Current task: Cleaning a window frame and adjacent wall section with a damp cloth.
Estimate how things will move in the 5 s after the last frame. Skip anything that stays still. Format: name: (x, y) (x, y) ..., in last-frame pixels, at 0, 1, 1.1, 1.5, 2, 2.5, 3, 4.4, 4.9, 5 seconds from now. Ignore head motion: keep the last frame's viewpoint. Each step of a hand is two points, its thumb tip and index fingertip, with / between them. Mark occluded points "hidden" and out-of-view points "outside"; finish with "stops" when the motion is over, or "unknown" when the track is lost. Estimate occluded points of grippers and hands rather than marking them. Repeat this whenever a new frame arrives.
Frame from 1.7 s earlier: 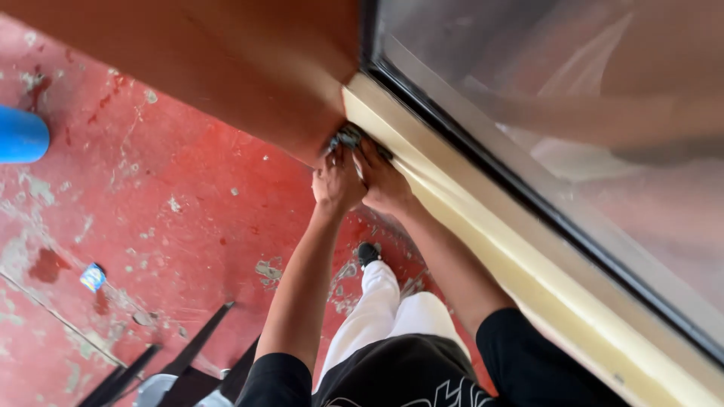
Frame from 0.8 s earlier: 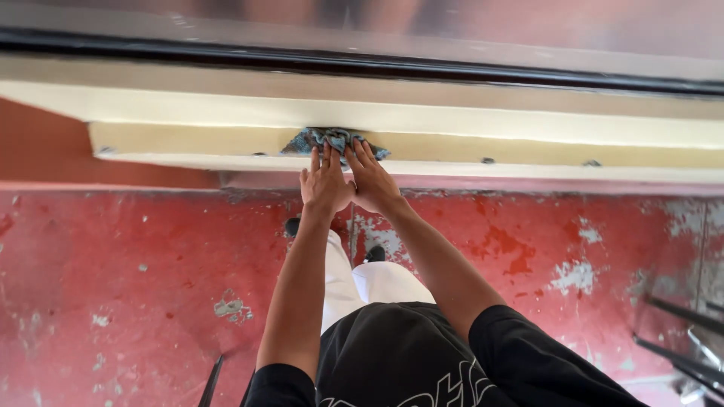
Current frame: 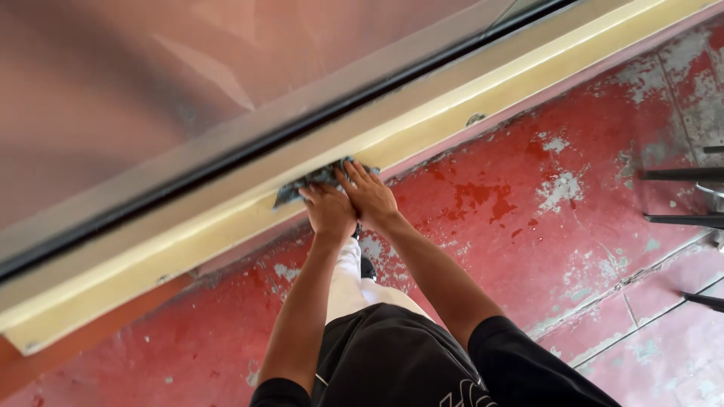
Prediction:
blue-grey cleaning cloth: (322, 179) (427, 123) (440, 115) (478, 95) (525, 73) (585, 41) outside outside outside outside
left hand: (347, 203)/(319, 176) (433, 157)/(430, 125) (442, 149)/(443, 119) (485, 128)/(488, 99) (523, 113)/(525, 88) (575, 85)/(578, 58) (656, 47)/(665, 12) outside outside outside
right hand: (352, 203)/(339, 168) (432, 151)/(441, 113) (443, 140)/(454, 106) (482, 126)/(491, 94) (541, 105)/(546, 66) (600, 65)/(614, 33) (682, 19)/outside outside outside outside

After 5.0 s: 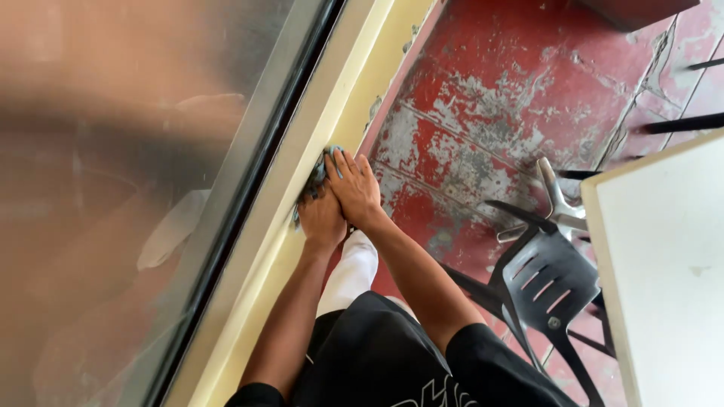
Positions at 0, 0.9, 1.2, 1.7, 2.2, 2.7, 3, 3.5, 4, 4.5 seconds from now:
blue-grey cleaning cloth: (319, 177) (384, 34) outside outside outside outside outside outside outside outside
left hand: (343, 214)/(329, 189) (412, 75)/(388, 40) (433, 36)/(408, 0) outside outside outside outside outside outside outside
right hand: (333, 183)/(329, 154) (403, 49)/(396, 17) (422, 0)/outside outside outside outside outside outside outside outside

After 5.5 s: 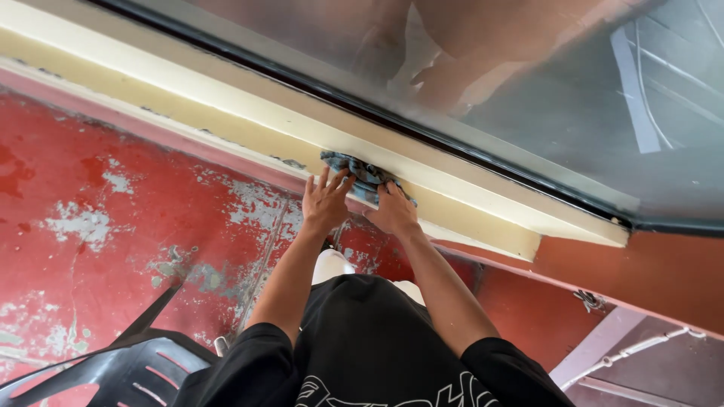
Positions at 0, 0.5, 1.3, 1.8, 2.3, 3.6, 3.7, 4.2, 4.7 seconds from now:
blue-grey cleaning cloth: (364, 177) (333, 164) (170, 127) (106, 83) (42, 55) outside outside outside outside
left hand: (340, 203)/(354, 175) (257, 240)/(248, 225) (205, 159)/(180, 142) (147, 118)/(135, 89) (64, 83)/(54, 51) outside outside outside outside
right hand: (365, 214)/(382, 186) (326, 192)/(345, 168) (183, 149)/(171, 110) (115, 91)/(89, 58) (69, 98)/(58, 51) outside outside outside outside

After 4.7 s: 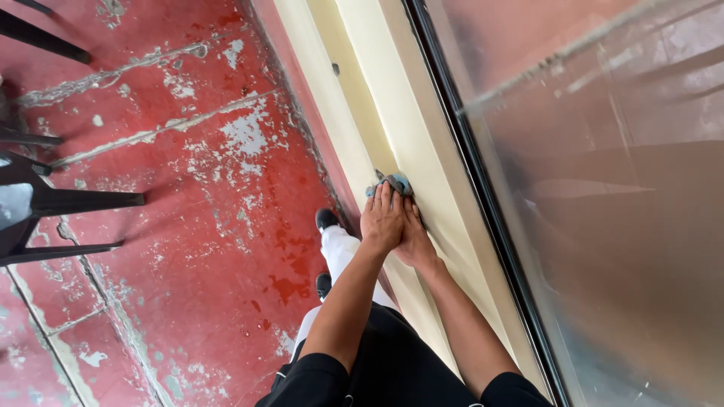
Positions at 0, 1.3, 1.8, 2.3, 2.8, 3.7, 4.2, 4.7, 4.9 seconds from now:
blue-grey cleaning cloth: (394, 188) (322, 0) outside outside outside outside outside outside outside
left hand: (398, 215)/(394, 191) (319, 31)/(325, 5) outside outside outside outside outside outside outside
right hand: (383, 233)/(391, 202) (296, 45)/(320, 4) outside outside outside outside outside outside outside

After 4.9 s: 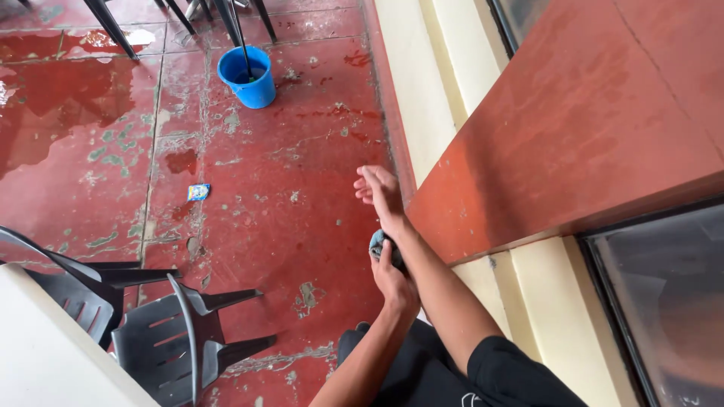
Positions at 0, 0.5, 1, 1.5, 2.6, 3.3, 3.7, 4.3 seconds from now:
blue-grey cleaning cloth: (385, 249) (369, 178) (351, 115) (367, 83) (467, 123) (467, 124) (465, 113) (455, 63)
left hand: (385, 241)/(385, 233) (362, 170)/(371, 169) (356, 109)/(365, 106) (363, 77)/(371, 81) (438, 114)/(464, 110) (444, 88)/(465, 94) (438, 82)/(463, 88) (432, 66)/(451, 66)
right hand: (366, 169)/(358, 173) (358, 116)/(357, 124) (354, 100)/(355, 106) (363, 75)/(372, 66) (459, 124)/(474, 127) (462, 120)/(467, 121) (454, 110)/(463, 109) (443, 63)/(453, 57)

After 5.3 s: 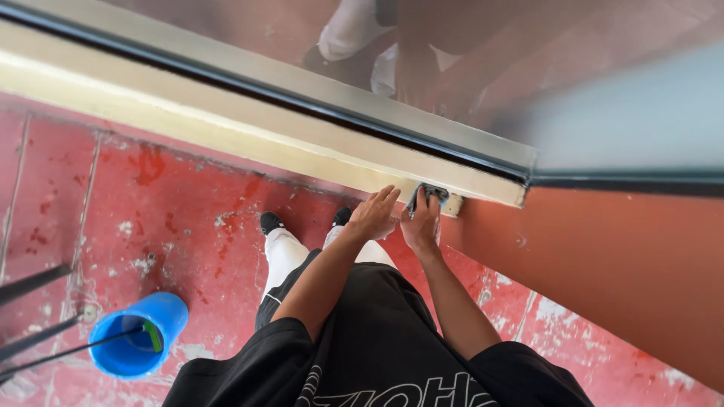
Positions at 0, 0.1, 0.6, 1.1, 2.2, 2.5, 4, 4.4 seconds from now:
blue-grey cleaning cloth: (430, 197) (414, 193) (327, 169) (255, 144) (92, 95) (59, 85) outside outside
left hand: (389, 218)/(396, 189) (381, 212)/(384, 185) (321, 203)/(315, 173) (258, 189)/(241, 157) (115, 136)/(94, 108) (81, 124)/(60, 97) outside outside
right hand: (407, 207)/(421, 187) (390, 203)/(407, 182) (319, 197)/(315, 167) (260, 188)/(243, 141) (133, 137)/(82, 99) (100, 126)/(44, 89) outside outside

